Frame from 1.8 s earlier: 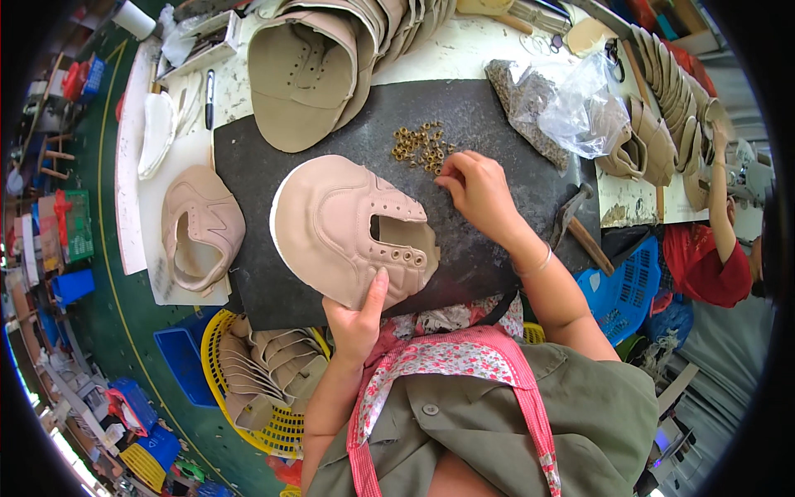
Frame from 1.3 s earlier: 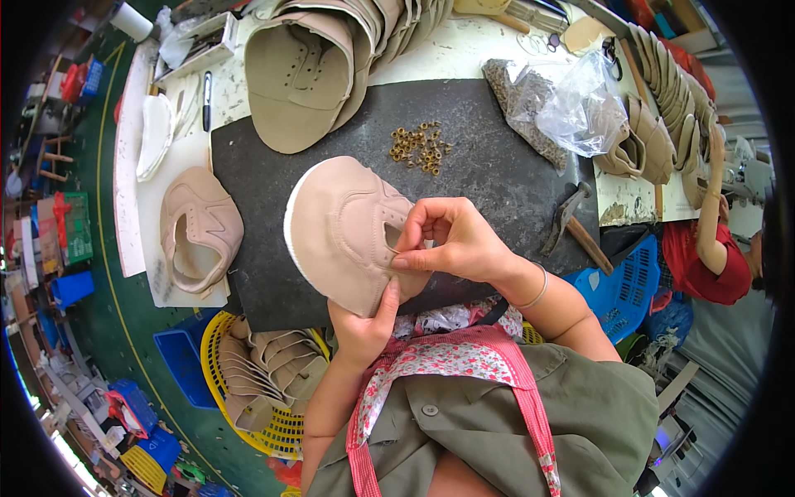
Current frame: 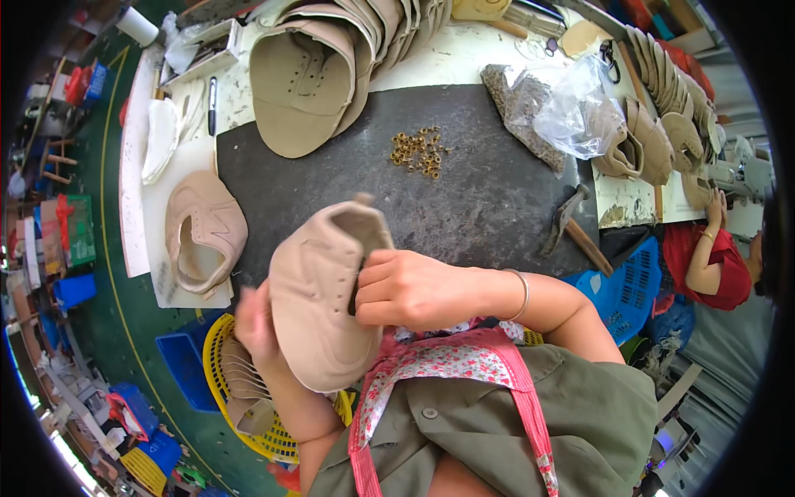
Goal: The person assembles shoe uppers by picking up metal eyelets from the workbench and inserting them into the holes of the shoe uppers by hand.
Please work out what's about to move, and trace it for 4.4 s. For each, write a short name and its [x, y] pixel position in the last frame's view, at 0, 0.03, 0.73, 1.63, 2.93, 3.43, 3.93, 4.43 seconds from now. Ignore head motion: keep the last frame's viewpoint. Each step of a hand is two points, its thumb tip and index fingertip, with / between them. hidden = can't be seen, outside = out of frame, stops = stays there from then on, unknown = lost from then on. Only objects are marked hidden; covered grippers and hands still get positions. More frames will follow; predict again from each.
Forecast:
beige shoe upper: [325, 296] [325, 298] [337, 258] [353, 250] [361, 252] [365, 249] [359, 254] [358, 239]
left hand: [243, 298]/[287, 255] [260, 301]/[297, 257] [351, 285]/[333, 255] [367, 277]/[354, 249] [378, 280]/[370, 259] [376, 281]/[371, 261] [376, 282]/[376, 265] [389, 268]/[383, 247]
right hand: [388, 311]/[385, 304] [383, 309]/[377, 300] [392, 243]/[388, 238] [405, 246]/[401, 241] [402, 249]/[395, 246] [435, 171]/[440, 166] [448, 170]/[452, 167] [404, 221]/[402, 217]

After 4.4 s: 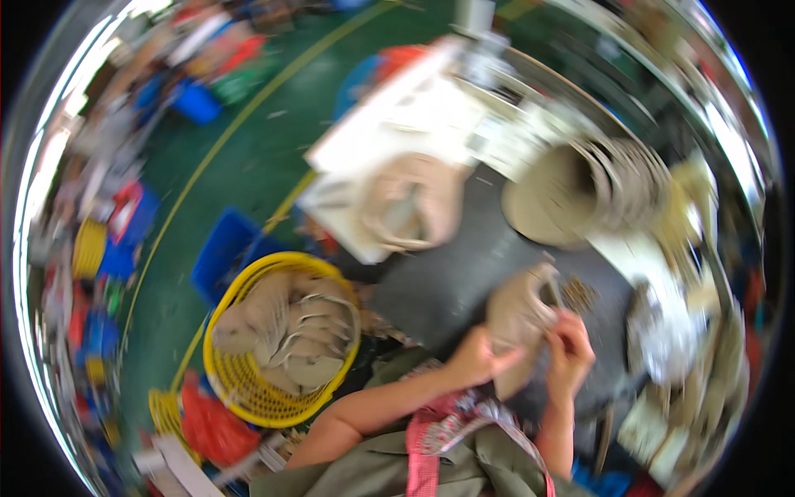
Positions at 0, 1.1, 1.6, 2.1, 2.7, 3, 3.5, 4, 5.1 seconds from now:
beige shoe upper: [519, 321] [501, 323] [497, 329] [492, 329] [540, 314] [513, 316] [507, 320] [505, 318] [556, 205]
left hand: [521, 354]/[526, 339] [510, 344]/[514, 332] [507, 357]/[512, 340] [501, 361]/[506, 342] [532, 340]/[533, 320] [512, 327]/[514, 312] [512, 328]/[514, 310] [513, 340]/[516, 324] [381, 196]/[360, 194]
right hand: [550, 336]/[553, 332] [579, 322]/[580, 318] [538, 331]/[544, 323] [535, 333]/[541, 329] [598, 310]/[606, 311] [589, 317]/[590, 317] [577, 336]/[581, 330] [524, 355]/[527, 350] [577, 261]/[596, 260]

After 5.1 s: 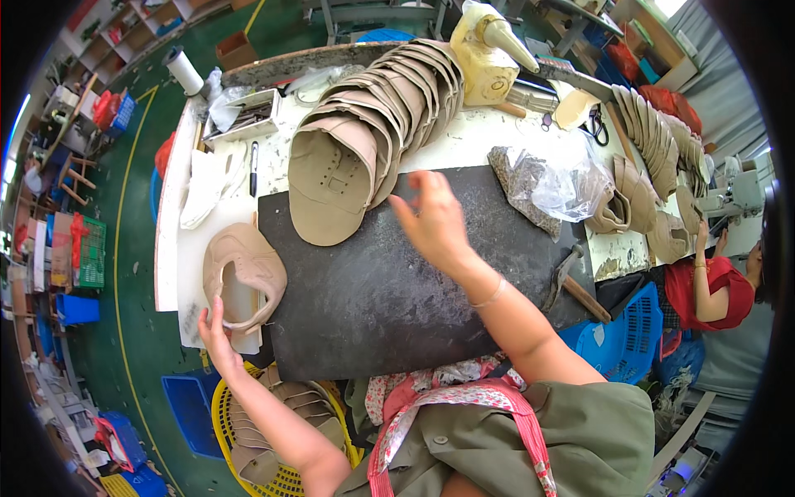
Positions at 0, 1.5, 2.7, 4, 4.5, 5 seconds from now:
beige shoe upper: [244, 276] [354, 299] [367, 294] [366, 293] [376, 292] [362, 289]
left hand: [215, 299]/[209, 304] [392, 341]/[379, 323] [399, 335]/[390, 321] [399, 335]/[388, 319] [401, 336]/[394, 324] [395, 331]/[389, 320]
right hand: [399, 200]/[417, 180] [412, 321]/[415, 306] [414, 321]/[429, 306] [404, 317]/[412, 309] [418, 317]/[418, 309] [411, 314]/[414, 306]

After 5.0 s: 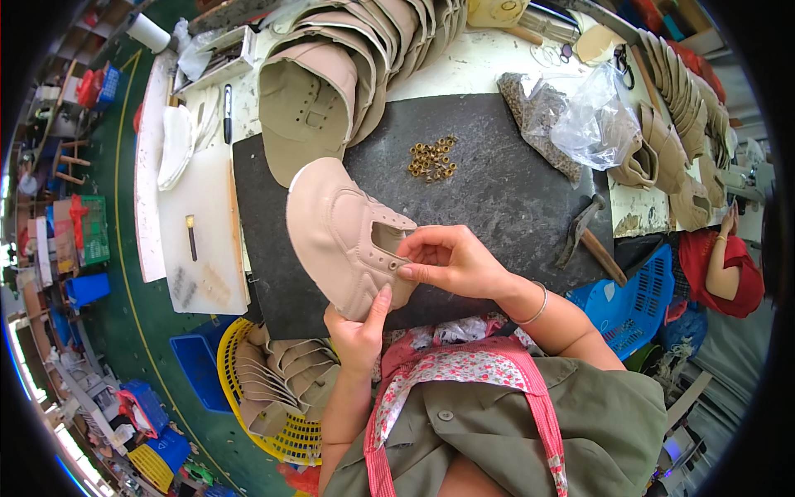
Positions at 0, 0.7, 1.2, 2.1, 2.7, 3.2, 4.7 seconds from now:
beige shoe upper: [348, 240] [344, 240] [354, 243] [349, 249] [358, 248] [354, 258] [376, 265]
right hand: [404, 270]/[408, 259] [457, 176]/[463, 170] [398, 266]/[397, 260] [431, 202]/[442, 186] [407, 251]/[402, 248] [389, 280]/[395, 270] [410, 256]/[418, 239]

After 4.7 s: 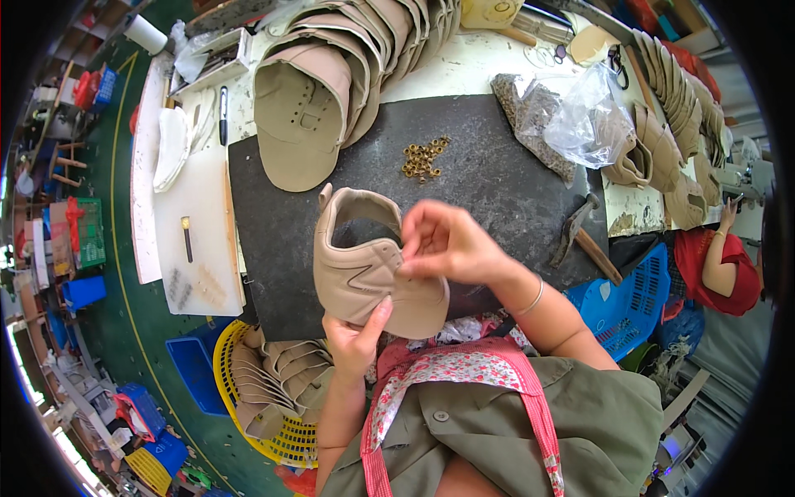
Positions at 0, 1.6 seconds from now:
right hand: [407, 255]/[414, 238] [406, 268]/[404, 259]

